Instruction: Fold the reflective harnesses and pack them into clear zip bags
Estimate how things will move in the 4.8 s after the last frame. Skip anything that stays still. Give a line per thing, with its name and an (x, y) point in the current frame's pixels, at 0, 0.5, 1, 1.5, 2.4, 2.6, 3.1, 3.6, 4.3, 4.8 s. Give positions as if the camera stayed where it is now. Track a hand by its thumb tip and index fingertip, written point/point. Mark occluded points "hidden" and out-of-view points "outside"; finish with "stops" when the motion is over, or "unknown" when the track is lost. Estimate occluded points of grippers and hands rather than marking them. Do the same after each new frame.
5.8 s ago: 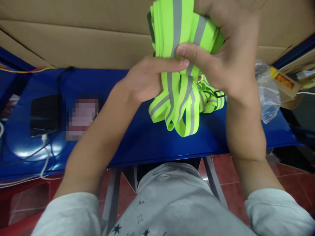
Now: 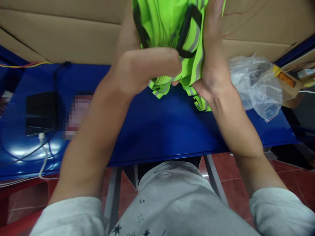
neon green reflective harness: (172, 33) (183, 25) (179, 44) (147, 89) (163, 106) (168, 114) (171, 117) (166, 112) (172, 112) (171, 114)
clear zip bag: (266, 100) (266, 100) (266, 100) (270, 96) (198, 76) (198, 77) (187, 71) (194, 87) (178, 67) (174, 74)
left hand: (174, 56)/(177, 28) (197, 85)/(218, 0) (199, 58)/(184, 35) (161, 98)/(150, 83) (171, 114)/(169, 97) (177, 124)/(175, 103) (176, 127)/(174, 107) (172, 118)/(157, 100) (175, 119)/(171, 99) (178, 121)/(166, 97)

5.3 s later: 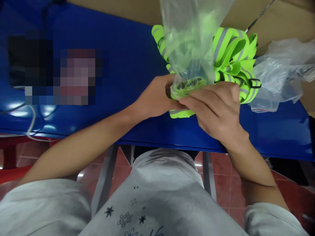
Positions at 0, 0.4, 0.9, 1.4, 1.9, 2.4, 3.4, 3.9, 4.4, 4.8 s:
neon green reflective harness: (187, 94) (188, 88) (190, 86) (190, 84) (199, 72) (217, 77) (187, 96) (176, 107) (160, 100) (159, 97)
clear zip bag: (192, 43) (199, 40) (210, 36) (195, 36) (197, 30) (170, 65) (172, 90) (177, 101) (170, 88) (166, 82)
left hand: (191, 106)/(188, 91) (190, 99)/(182, 88) (189, 97)/(186, 83) (192, 88)/(187, 83) (187, 68)/(195, 81) (200, 114)/(230, 33) (202, 103)/(202, 60) (200, 128)/(233, 60) (183, 72)/(180, 79) (179, 46)/(181, 64)
right hand: (191, 102)/(179, 102) (192, 103)/(184, 95) (190, 105)/(176, 98) (183, 107)/(177, 85) (187, 97)/(191, 75) (216, 86)/(245, 47) (207, 96)/(194, 79) (192, 114)/(177, 110) (202, 99)/(204, 102) (203, 96)/(208, 86)

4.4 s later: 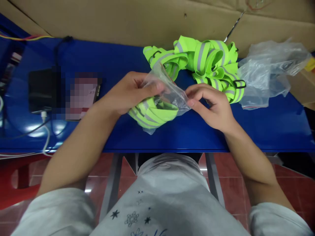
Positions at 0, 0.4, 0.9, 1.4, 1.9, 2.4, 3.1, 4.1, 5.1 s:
neon green reflective harness: (153, 110) (149, 108) (157, 112) (160, 115) (163, 118) (165, 123) (164, 128) (171, 128) (171, 129)
clear zip bag: (160, 98) (155, 95) (161, 97) (164, 102) (168, 106) (170, 111) (172, 119) (176, 120) (176, 122)
left hand: (168, 85)/(169, 89) (159, 67)/(165, 79) (163, 68)/(170, 72) (170, 77)/(177, 79) (181, 99)/(182, 87) (185, 102)/(184, 94) (186, 114)/(190, 96) (182, 103)/(175, 99) (187, 106)/(182, 103)
right hand: (188, 105)/(192, 107) (188, 102)/(193, 93) (189, 99)/(192, 100) (187, 102)/(191, 104) (186, 103)/(190, 106) (184, 106)/(187, 107) (179, 109)/(187, 110) (179, 104)/(187, 106) (179, 107)/(186, 107)

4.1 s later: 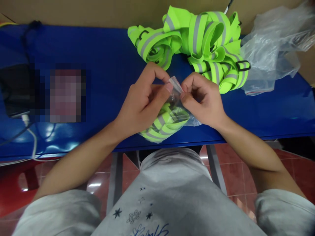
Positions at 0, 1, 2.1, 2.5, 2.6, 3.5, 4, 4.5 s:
neon green reflective harness: (164, 123) (164, 125) (172, 71) outside (292, 45) (281, 73) stops
clear zip bag: (171, 113) (170, 116) (173, 60) outside (294, 38) (275, 75) stops
neon green reflective harness: (153, 46) (153, 46) (153, 46) (153, 46) (153, 46) (153, 46) (155, 47) (161, 83)
left hand: (176, 92)/(167, 88) (181, 96)/(176, 92) (167, 91)/(146, 34) (175, 95)/(170, 60) (177, 97)/(175, 66) (167, 90)/(172, 74) (155, 59)/(143, 34) (158, 84)/(160, 63)
right hand: (173, 94)/(183, 96) (172, 97)/(181, 97) (175, 94)/(180, 57) (298, 48)/outside (281, 68)/(314, 24) (265, 87)/(293, 58) (183, 77)/(175, 67) (171, 97)/(167, 65)

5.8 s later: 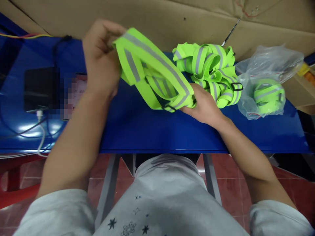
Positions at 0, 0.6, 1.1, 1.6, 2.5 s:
neon green reflective harness: (155, 73) (180, 91) (158, 84) (145, 78) (133, 76)
left hand: (138, 43)/(133, 42) (171, 99)/(177, 64) (137, 74)/(141, 66) (168, 105)/(179, 75) (172, 105)/(183, 100)
right hand: (177, 108)/(179, 84) (182, 101)/(179, 105) (179, 120)/(174, 88) (181, 106)/(168, 95) (180, 106)/(175, 87)

